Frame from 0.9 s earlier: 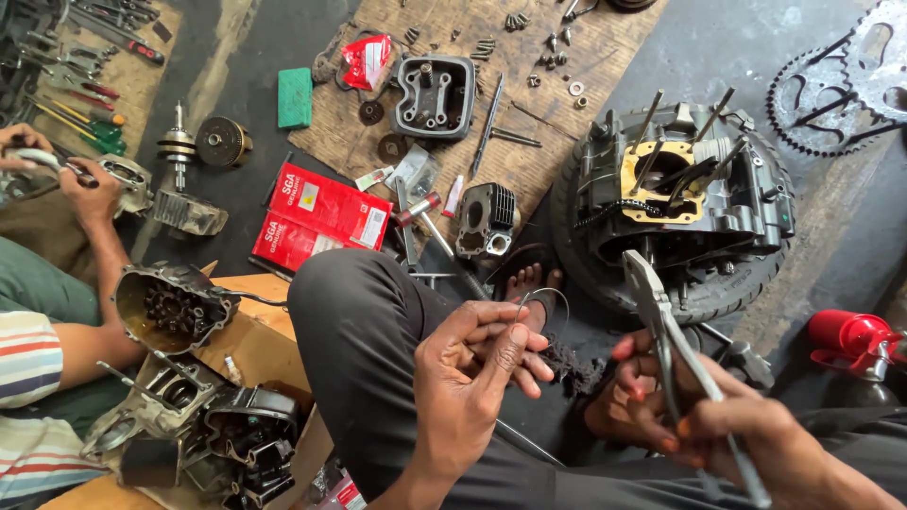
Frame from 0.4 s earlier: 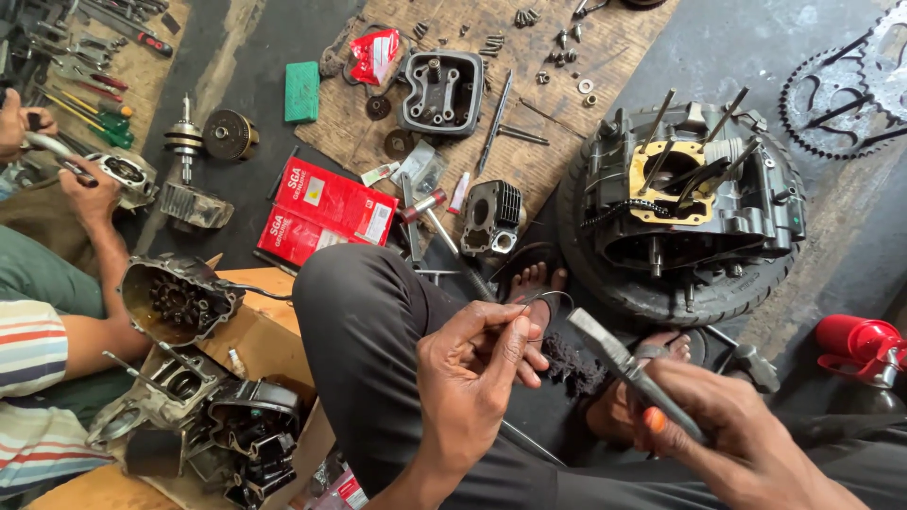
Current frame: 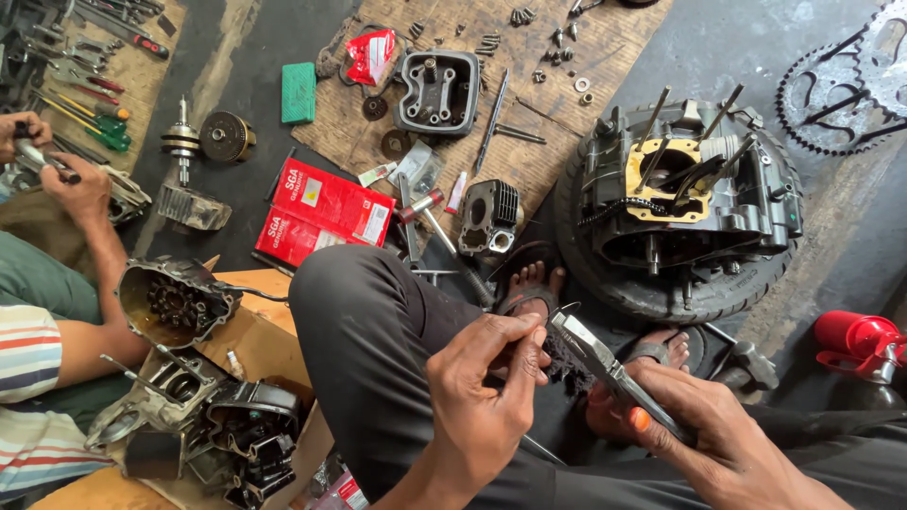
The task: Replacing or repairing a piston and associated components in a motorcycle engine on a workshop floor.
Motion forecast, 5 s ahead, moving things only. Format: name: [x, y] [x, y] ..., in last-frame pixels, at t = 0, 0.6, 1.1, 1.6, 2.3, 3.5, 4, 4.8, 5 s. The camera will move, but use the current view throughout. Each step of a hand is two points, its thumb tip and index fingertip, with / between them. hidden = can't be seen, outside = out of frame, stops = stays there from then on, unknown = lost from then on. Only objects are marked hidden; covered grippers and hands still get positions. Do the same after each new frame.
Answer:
metal pliers: [609, 368] [608, 365] [608, 367] [603, 353] [609, 329] [569, 307] [572, 305] [561, 333] [557, 342]
left hand: [541, 333]/[540, 323] [571, 362]/[570, 351] [583, 367]/[579, 367] [591, 351]/[585, 355] [588, 320]/[587, 326] [571, 322]/[561, 319] [586, 322]/[572, 316] [551, 317]/[547, 314] [544, 325]/[540, 324]
right hand: [627, 420]/[605, 407] [622, 416]/[604, 386] [617, 416]/[630, 406] [590, 389]/[600, 386] [592, 371]/[626, 372] [546, 310]/[545, 337] [549, 326]/[547, 342] [569, 366]/[572, 377] [562, 382]/[556, 388]

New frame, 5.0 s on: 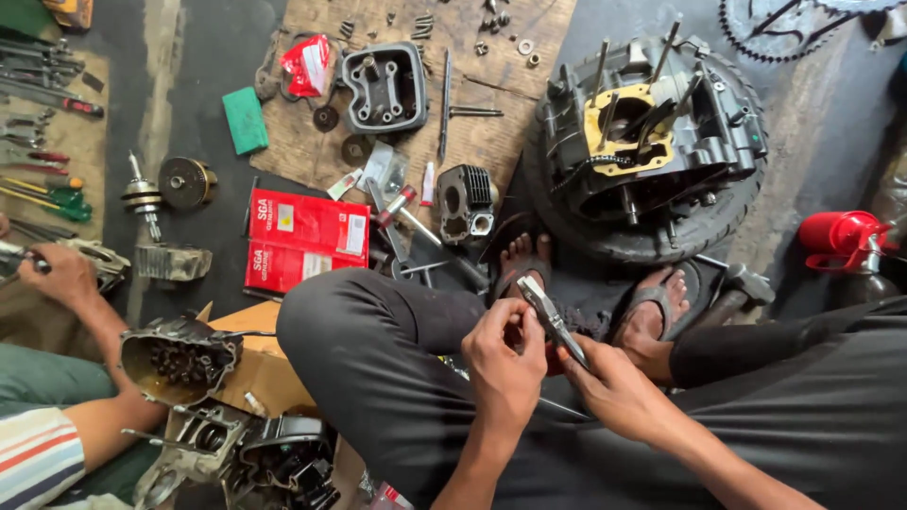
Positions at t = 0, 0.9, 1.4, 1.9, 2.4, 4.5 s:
metal pliers: [550, 317] [563, 350] [562, 349] [560, 344] [559, 340] hidden
thin metal piston ring: hidden hidden hidden [531, 321] [535, 325] [561, 350]
left hand: [530, 308]/[527, 308] [521, 314]/[524, 320] [520, 316]/[526, 323] [516, 322]/[523, 329] [517, 327]/[523, 327] [528, 348]/[533, 328]
right hand: [561, 355]/[558, 361] [570, 388]/[571, 396] [570, 385]/[583, 391] [579, 376]/[581, 353] [576, 372]/[586, 356] unknown

